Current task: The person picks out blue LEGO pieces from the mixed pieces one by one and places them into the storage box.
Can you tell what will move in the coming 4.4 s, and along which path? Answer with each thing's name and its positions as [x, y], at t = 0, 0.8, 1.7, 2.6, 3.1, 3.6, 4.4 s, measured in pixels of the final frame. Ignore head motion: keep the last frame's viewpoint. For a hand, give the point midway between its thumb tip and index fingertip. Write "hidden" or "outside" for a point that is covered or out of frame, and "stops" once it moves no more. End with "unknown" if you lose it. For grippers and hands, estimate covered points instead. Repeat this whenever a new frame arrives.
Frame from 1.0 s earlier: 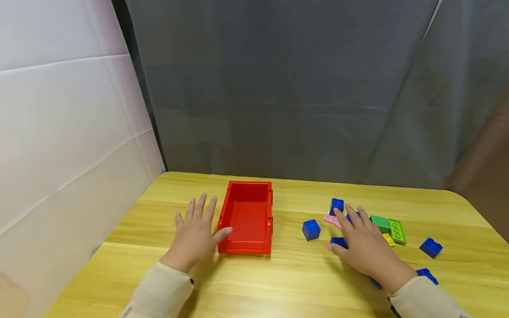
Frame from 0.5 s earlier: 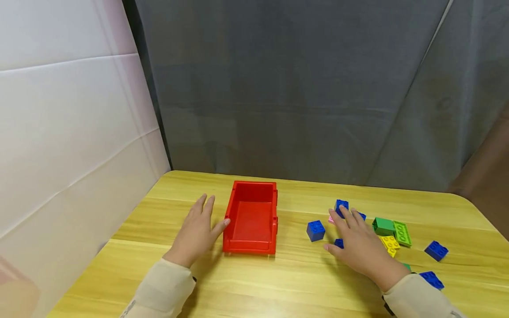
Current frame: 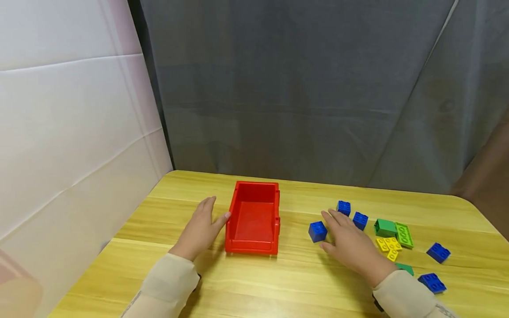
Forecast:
tall blue square LEGO brick: [317, 231] [317, 231] [316, 232] [315, 231] [306, 217] [291, 215] [268, 217]
left hand: [212, 204] [215, 200] [220, 203] [224, 203] stops
right hand: [309, 227] [301, 229] [302, 229] [301, 227] [291, 215] [277, 213] [253, 216]

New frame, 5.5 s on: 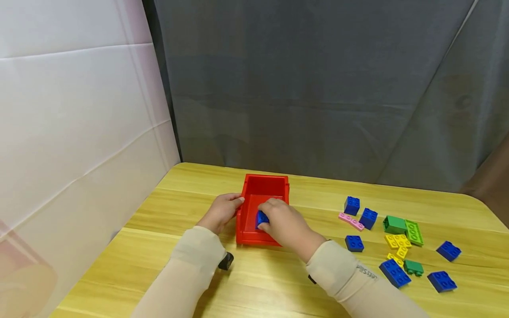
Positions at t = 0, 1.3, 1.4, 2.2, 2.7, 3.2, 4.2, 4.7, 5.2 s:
tall blue square LEGO brick: [263, 219] [254, 222] [253, 222] stops
right hand: [247, 218] [238, 222] [237, 222] [233, 222] [233, 223] [233, 223] [234, 223] [234, 219] [234, 217]

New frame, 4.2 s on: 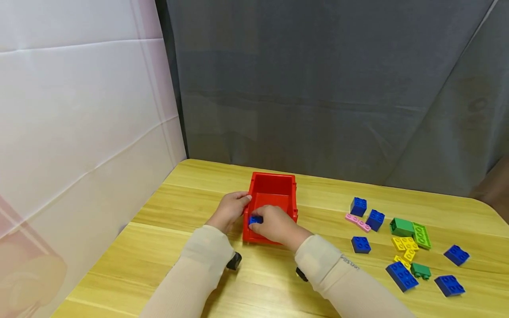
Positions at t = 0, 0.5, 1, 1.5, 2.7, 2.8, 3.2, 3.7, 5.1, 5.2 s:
right hand: [240, 220] [240, 217] [241, 214] [252, 213] [299, 215] [304, 216] [320, 224] [332, 234] [340, 242] [341, 241]

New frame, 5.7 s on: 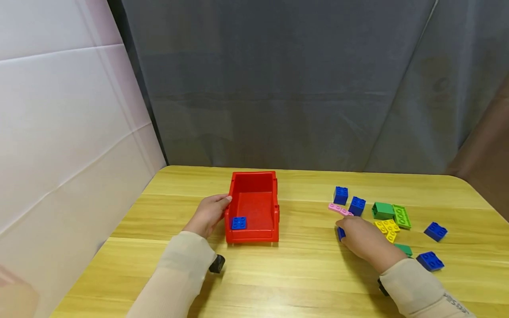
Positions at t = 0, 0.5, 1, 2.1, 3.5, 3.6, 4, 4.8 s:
short blue square LEGO brick: [342, 233] [341, 233] [333, 225] [316, 223] [292, 224] [289, 224] [282, 225] [264, 226]
right hand: [328, 233] [325, 232] [316, 225] [299, 223] [276, 224] [273, 224] [265, 225] [249, 227]

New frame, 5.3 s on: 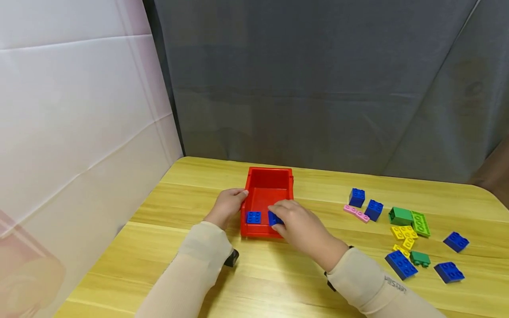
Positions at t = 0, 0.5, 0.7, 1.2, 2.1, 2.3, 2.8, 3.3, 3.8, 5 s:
short blue square LEGO brick: [276, 218] [272, 217] [271, 216] [268, 214] [266, 214] [266, 214] [265, 215] [264, 215] [263, 215] hidden
right hand: [259, 219] [257, 217] [255, 217] [252, 214] [252, 215] [251, 215] [249, 215] [248, 217] [249, 220] [252, 222]

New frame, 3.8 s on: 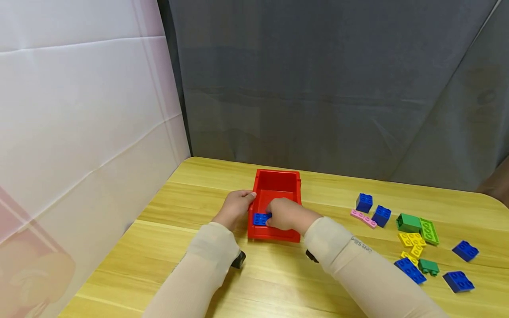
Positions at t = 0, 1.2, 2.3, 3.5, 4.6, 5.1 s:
right hand: [256, 222] [259, 224] [258, 223] [259, 209] [287, 220] [306, 230]

